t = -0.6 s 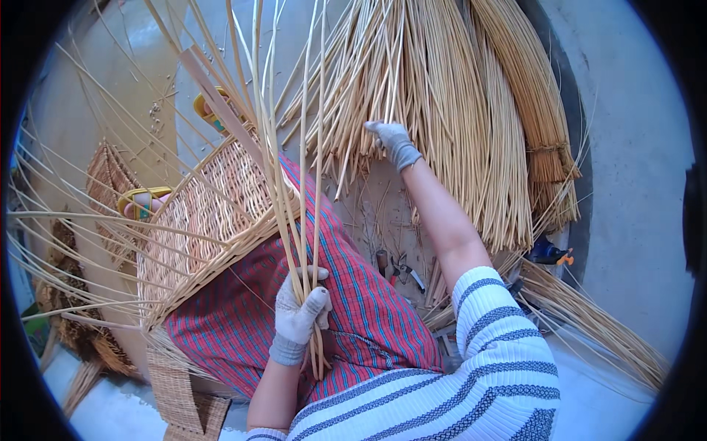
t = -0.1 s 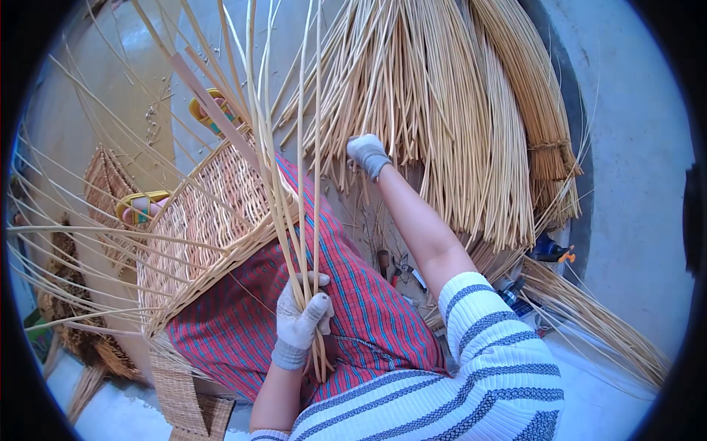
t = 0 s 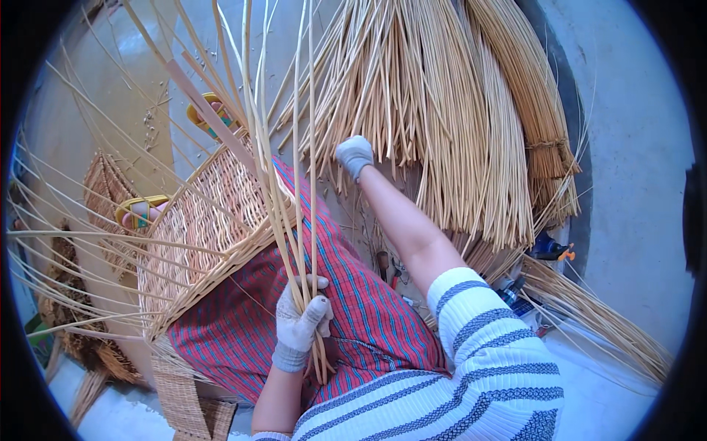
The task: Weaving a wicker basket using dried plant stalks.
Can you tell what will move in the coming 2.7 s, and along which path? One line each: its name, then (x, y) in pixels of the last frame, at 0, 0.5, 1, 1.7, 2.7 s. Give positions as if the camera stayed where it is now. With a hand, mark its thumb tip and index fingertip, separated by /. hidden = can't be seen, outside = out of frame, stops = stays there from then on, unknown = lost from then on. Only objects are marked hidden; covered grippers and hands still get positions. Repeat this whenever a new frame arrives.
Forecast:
bunch of long dried stalks: (285, 209) (280, 209) (262, 219) hidden (341, 183)
few pale dried stalks: hidden (350, 86) (358, 101) (102, 412) hidden
left hand: (322, 297)/(322, 282) (321, 298)/(319, 283) (298, 297)/(296, 282) outside (340, 326)/(332, 304)
right hand: (339, 143)/(345, 147) (330, 138)/(343, 140) (344, 208)/(339, 211) outside (406, 131)/(415, 128)

